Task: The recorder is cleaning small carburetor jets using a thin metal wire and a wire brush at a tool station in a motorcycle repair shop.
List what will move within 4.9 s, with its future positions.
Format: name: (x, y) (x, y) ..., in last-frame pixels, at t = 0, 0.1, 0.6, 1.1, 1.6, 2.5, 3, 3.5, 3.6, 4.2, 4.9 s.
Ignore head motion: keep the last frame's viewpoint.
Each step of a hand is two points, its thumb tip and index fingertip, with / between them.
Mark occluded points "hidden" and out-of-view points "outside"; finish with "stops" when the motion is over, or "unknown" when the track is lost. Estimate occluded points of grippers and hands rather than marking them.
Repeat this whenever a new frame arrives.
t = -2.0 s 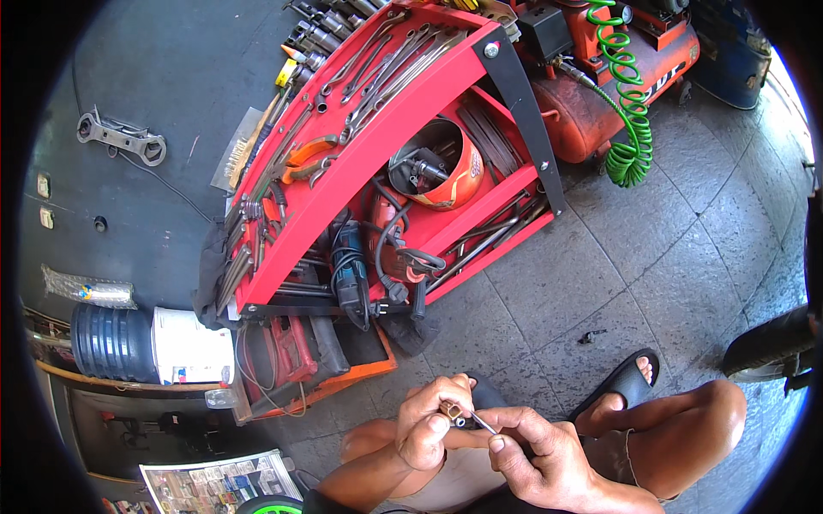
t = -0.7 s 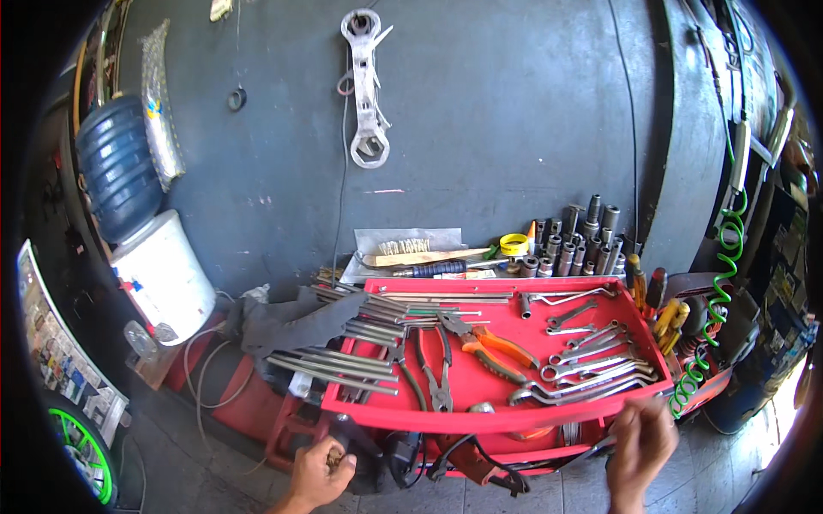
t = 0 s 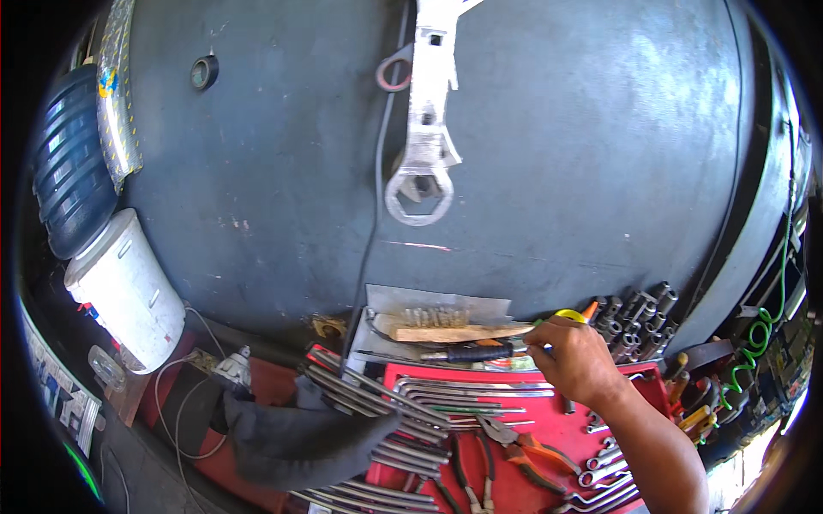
thin dark metal pick: hidden hidden hidden hidden hidden (477, 329) (485, 324) (607, 379) (610, 444) hidden hidden
right hand: (535, 348)/(534, 341) (520, 353)/(519, 342) (511, 344)/(506, 342) (526, 347)/(527, 341) (501, 336)/(503, 335) (500, 328)/(503, 326) (505, 321)/(506, 320) (614, 395)/(624, 384) (631, 471)/(646, 463) unknown

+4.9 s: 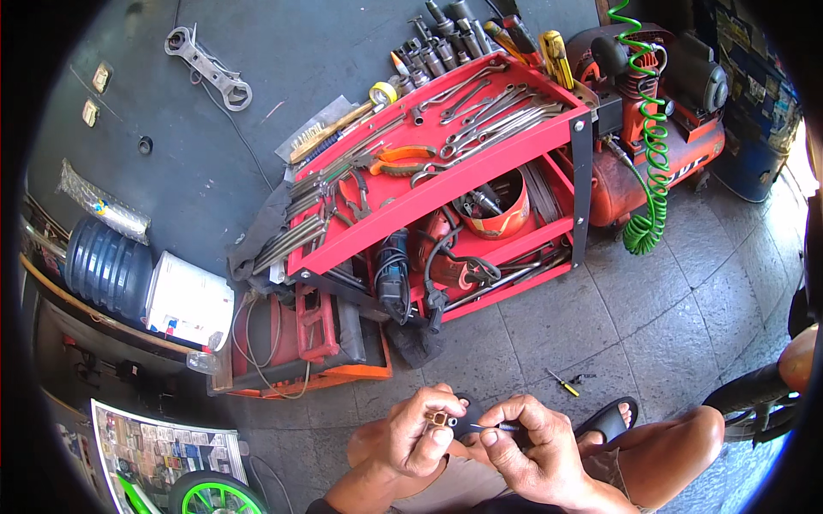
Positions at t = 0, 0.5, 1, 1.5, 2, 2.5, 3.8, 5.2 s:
small metal and brass fuel part: (442, 420) (442, 421) (446, 425) (449, 426) (449, 428) (450, 421) (453, 412) (403, 407)
left hand: (446, 426)/(457, 407) (443, 428)/(458, 416) (449, 431)/(461, 423) (451, 433)/(463, 424) (454, 437)/(467, 424) (449, 431)/(468, 419) (438, 413)/(467, 422) (421, 408)/(426, 410)
right hand: (486, 431)/(486, 423) (476, 436)/(481, 427) (474, 441)/(476, 435) (477, 441)/(479, 436) (478, 438)/(480, 437) (479, 435)/(482, 436) (479, 430)/(489, 422) (529, 376)/(530, 367)

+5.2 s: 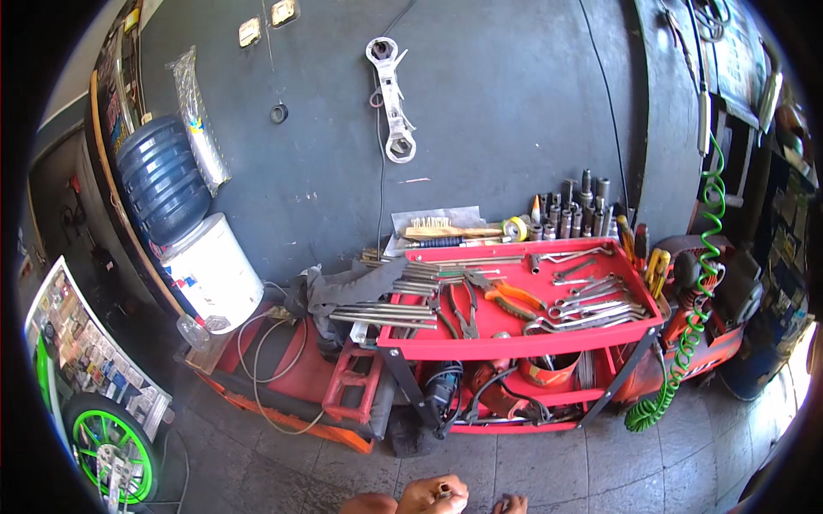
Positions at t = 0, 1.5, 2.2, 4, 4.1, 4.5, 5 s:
small metal and brass fuel part: (444, 492) (469, 471) (348, 352) (561, 468) (561, 468) (535, 469) (548, 462)
bent-nose circlip pliers: hidden (417, 331) (445, 327) (593, 477) (595, 479) (695, 434) hidden
dark gray rag: (350, 287) (350, 287) (350, 287) (556, 511) (556, 513) (672, 462) hidden
left hand: (463, 497)/(461, 500) (481, 477)/(473, 488) (369, 345)/(351, 344) (572, 483)/(551, 484) (570, 483)/(550, 484) (545, 481)/(536, 481) (536, 476)/(525, 473)
right hand: (506, 500)/(509, 493) (429, 327)/(435, 327) (462, 319)/(456, 317) (573, 487)/(577, 484) (574, 487)/(578, 484) (680, 445)/(681, 449) unknown

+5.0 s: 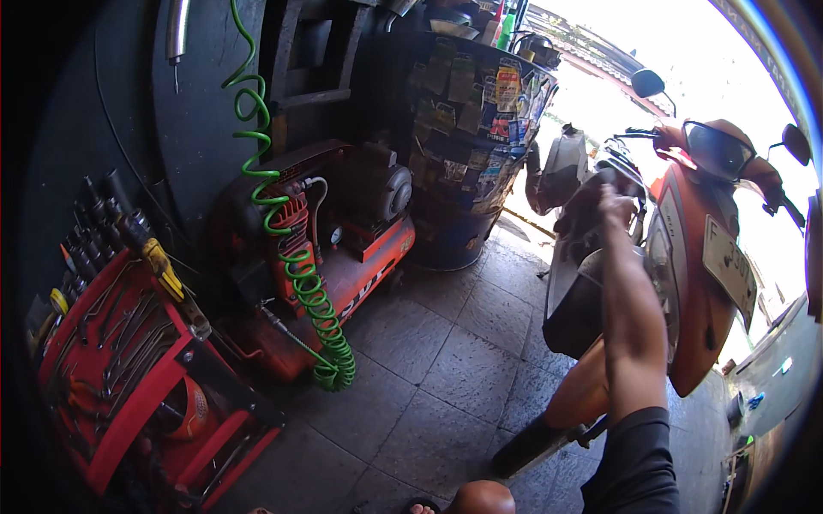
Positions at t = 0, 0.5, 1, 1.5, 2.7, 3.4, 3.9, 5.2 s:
bent-nose circlip pliers: (608, 186) (528, 204) outside outside outside outside outside outside
right hand: (604, 186)/(620, 203) (534, 219)/(525, 232) outside outside outside outside outside outside

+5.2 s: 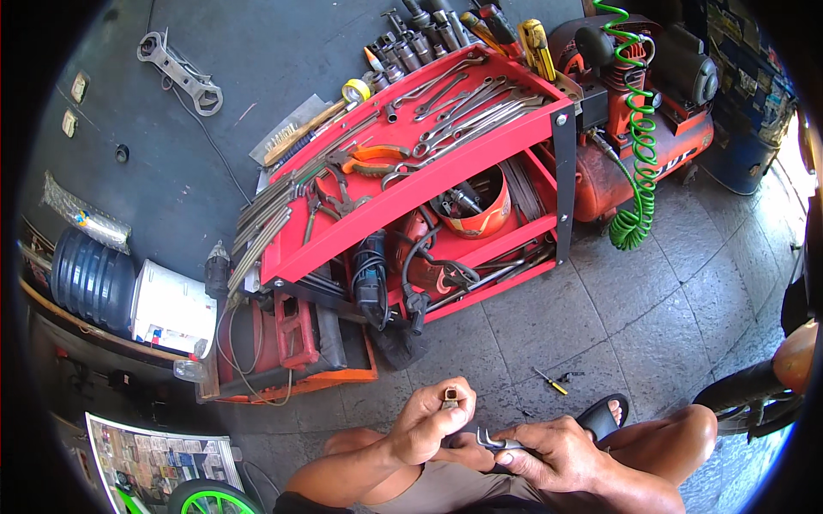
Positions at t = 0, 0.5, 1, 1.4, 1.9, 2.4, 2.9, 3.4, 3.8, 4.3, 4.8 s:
small metal and brass fuel part: (450, 398) (459, 400) (464, 408) (470, 417) (471, 420) (471, 423) (472, 425) (472, 425) (472, 425) (469, 425) (454, 413)
bent-nose circlip pliers: (504, 445) (505, 446) (505, 447) (502, 450) (500, 451) (500, 452) (506, 447) (507, 447) (507, 447) (529, 420) (544, 393)
left hand: (461, 411)/(458, 418) (451, 407)/(468, 410) (459, 423)/(476, 415) (463, 431)/(478, 419) (466, 438)/(480, 424) (470, 439)/(483, 424) (487, 448)/(488, 423) (492, 446)/(486, 419) (490, 446)/(481, 420) (495, 447)/(484, 425) (458, 429)/(466, 416)
right hand: (497, 460)/(495, 440) (500, 460)/(497, 444) (503, 460)/(497, 452) (508, 457)/(489, 466) (507, 458)/(490, 471) (506, 460)/(495, 470) (507, 456)/(511, 463) (504, 460)/(502, 447) (505, 461)/(506, 444) (519, 432)/(537, 438) (542, 395)/(539, 413)

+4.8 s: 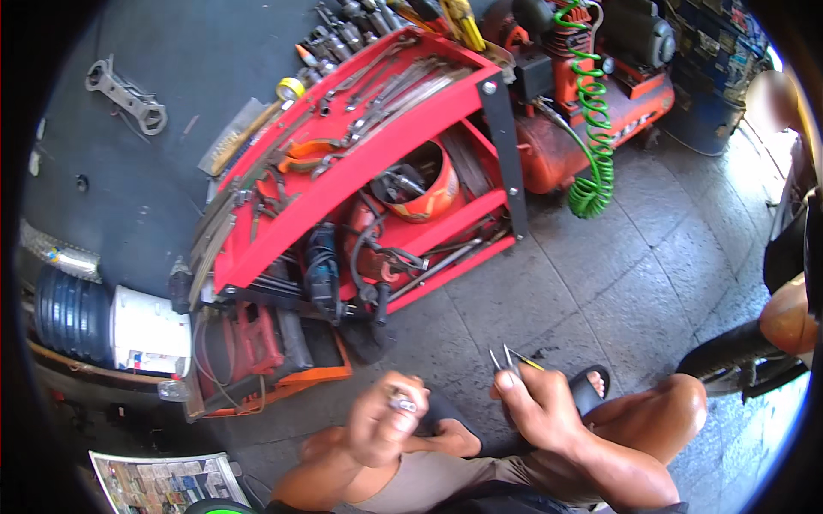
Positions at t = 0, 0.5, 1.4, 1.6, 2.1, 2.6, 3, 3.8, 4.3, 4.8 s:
small metal and brass fuel part: (403, 402) (344, 387) hidden hidden (375, 334) (365, 308) (362, 310) (338, 348) (340, 353) (339, 360)
long yellow-handled screwdriver: (465, 24) (465, 24) (465, 24) (465, 24) (465, 24) (472, 14) outside (478, 386) (475, 399) (470, 414)
left hand: (406, 420)/(418, 405) (343, 387)/(346, 392) (394, 324)/(411, 325) (406, 328)/(427, 313) (370, 323)/(399, 326) (353, 304)/(379, 297) (350, 309)/(375, 307) (301, 345)/(355, 338) (308, 353)/(361, 346) (310, 360)/(358, 354)
right hand: (500, 375)/(502, 394) (493, 396)/(495, 396) (433, 324)/(443, 312) (417, 341)/(414, 325) (501, 70)/(513, 70) (473, 33)/(493, 29) outside (519, 394)/(504, 374) (518, 404)/(497, 382) (522, 427)/(496, 395)

